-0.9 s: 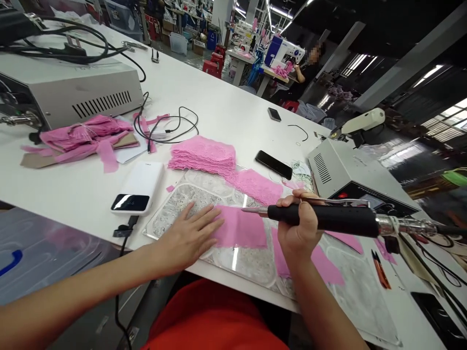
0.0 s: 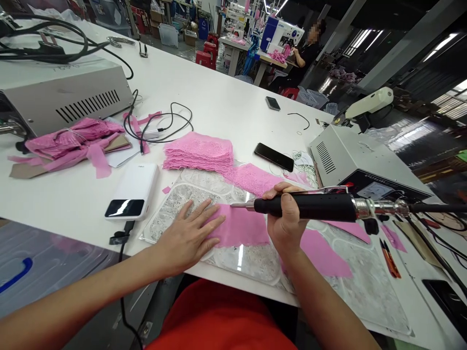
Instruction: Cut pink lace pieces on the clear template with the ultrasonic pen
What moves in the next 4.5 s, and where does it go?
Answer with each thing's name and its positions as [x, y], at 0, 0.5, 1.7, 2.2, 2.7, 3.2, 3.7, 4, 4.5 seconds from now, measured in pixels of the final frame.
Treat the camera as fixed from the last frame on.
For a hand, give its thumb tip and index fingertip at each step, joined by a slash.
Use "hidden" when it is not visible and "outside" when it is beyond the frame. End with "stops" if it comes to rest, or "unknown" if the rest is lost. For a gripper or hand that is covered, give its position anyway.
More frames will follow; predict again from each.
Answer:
black ultrasonic pen: [323, 207] [347, 208] [385, 219] [378, 217] [378, 216] [389, 224] [390, 223] [422, 230] [449, 226]
left hand: [216, 237]/[225, 218] [215, 236]/[224, 217] [214, 234]/[225, 216] [214, 235]/[225, 216] [214, 234]/[226, 216] [213, 233]/[225, 215] [213, 233]/[225, 213] [227, 242]/[251, 231] [290, 261]/[291, 244]
right hand: [283, 193]/[285, 193] [306, 194]/[308, 192] [339, 205]/[337, 202] [331, 203]/[330, 200] [328, 201]/[329, 202] [343, 214]/[341, 209] [340, 212]/[339, 210] [370, 216]/[368, 211] [395, 211]/[390, 205]

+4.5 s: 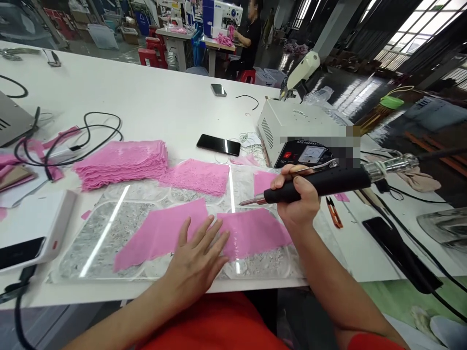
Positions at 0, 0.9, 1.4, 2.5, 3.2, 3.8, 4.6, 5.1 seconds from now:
black ultrasonic pen: [333, 182] [298, 190] [294, 191] [369, 196] [396, 202] [447, 241] [430, 232] [418, 227]
left hand: [228, 254]/[230, 235] [232, 260]/[232, 235] [231, 259]/[232, 235] [234, 258]/[234, 233] [234, 259]/[236, 236] [236, 272]/[244, 251] [233, 274]/[241, 252] [235, 276]/[241, 253]
right hand: [295, 179]/[294, 174] [266, 191]/[266, 183] [263, 191]/[263, 185] [323, 189]/[324, 187] [346, 194]/[343, 190] [385, 225]/[379, 219] [371, 219]/[369, 213] [361, 215]/[357, 211]

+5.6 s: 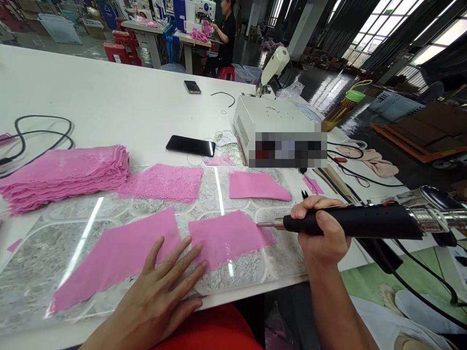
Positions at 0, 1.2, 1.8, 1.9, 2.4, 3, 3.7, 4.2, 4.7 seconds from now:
black ultrasonic pen: [369, 221] [349, 211] [315, 202] [316, 202] [303, 202] [302, 207] [275, 219] [274, 220] [280, 225]
left hand: [205, 297]/[210, 267] [199, 297]/[206, 268] [201, 301]/[205, 269] [203, 303]/[205, 270] [199, 303]/[203, 271] [198, 308]/[198, 280] [197, 312]/[196, 284] stops
right hand: [318, 214]/[318, 212] [299, 207]/[301, 201] [266, 200]/[268, 196] [264, 200]/[267, 197] [250, 203]/[251, 198] [247, 210]/[248, 202] [224, 222]/[225, 213] [219, 222]/[223, 217] [231, 234]/[229, 226]

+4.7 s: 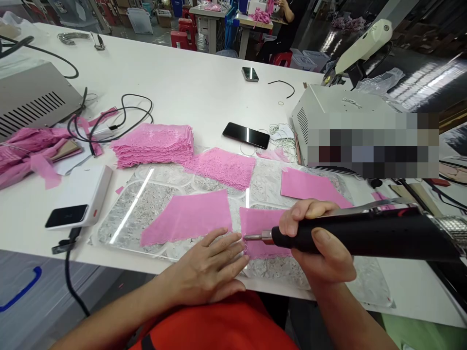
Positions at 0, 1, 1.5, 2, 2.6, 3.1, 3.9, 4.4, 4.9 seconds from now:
black ultrasonic pen: [376, 235] hidden hidden [458, 319] stops
layered pink lace panel: [190, 218] [190, 218] [190, 218] [190, 218] [194, 225] [184, 227] [137, 113] hidden hidden
layered pink lace panel: [271, 231] [271, 231] [268, 218] [210, 213] [203, 217] [193, 218] [149, 115] [150, 139] [150, 139]
left hand: [246, 285]/[249, 260] [274, 289]/[267, 279] [313, 246]/[316, 251] [184, 191]/[179, 195] [151, 234]/[153, 237] [150, 245]/[158, 238] [103, 119]/[108, 128] [185, 179]/[186, 182] [182, 160]/[185, 167]

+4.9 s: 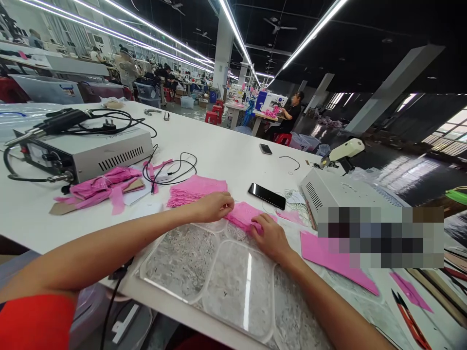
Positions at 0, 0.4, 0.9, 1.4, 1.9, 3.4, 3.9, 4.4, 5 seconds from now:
sheer pink lace piece: [247, 216] [216, 268] [219, 272] stops
sheer pink lace piece: hidden [245, 219] [245, 219] [242, 218] [241, 218] [362, 313] [363, 309] stops
plain pink mesh piece: [336, 261] [336, 261] [336, 261] [336, 261] [336, 261] [336, 261] [336, 261] [331, 250] [329, 248]
left hand: [228, 208]/[228, 214] [194, 241]/[192, 250] [228, 222]/[231, 214] [225, 220]/[222, 221] [228, 214]/[225, 219] [293, 255]/[292, 259] [311, 250]/[307, 243] [314, 248]/[310, 242] [320, 245]/[315, 241]
right hand: [254, 226]/[251, 223] [245, 264]/[239, 266] [250, 227]/[247, 229] [251, 227]/[249, 229] [247, 223]/[246, 217] [352, 292]/[348, 286] [353, 269]/[345, 268] [343, 266]/[332, 262] [335, 257]/[329, 254]

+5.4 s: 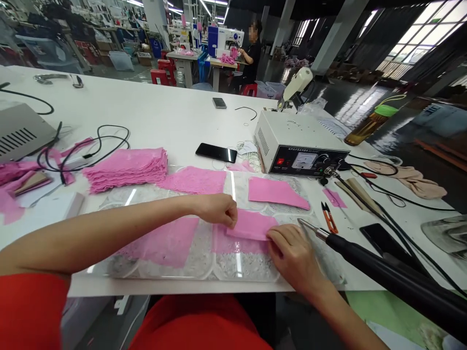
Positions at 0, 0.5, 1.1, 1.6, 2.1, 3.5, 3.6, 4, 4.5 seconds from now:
plain pink mesh piece: [252, 226] [250, 231] [245, 223] [246, 223] [245, 222] [255, 233] [254, 235] [241, 229] [164, 236]
plain pink mesh piece: [252, 227] [248, 234] [243, 225] [244, 226] [244, 226] [248, 241] stops
left hand: [230, 226]/[229, 231] [219, 233]/[218, 243] [275, 246]/[273, 251] [271, 240]/[264, 246] [280, 250]/[272, 252] [278, 237]/[275, 243] [278, 233]/[276, 239] [255, 205]/[253, 210] [145, 210]/[142, 217]
right hand: [274, 238]/[266, 238] [282, 250]/[274, 246] [288, 249]/[281, 246] [292, 249]/[285, 243] [294, 249]/[286, 242] [305, 256]/[297, 246] [300, 258]/[292, 255] [278, 246]/[273, 241] [217, 221]/[212, 219]

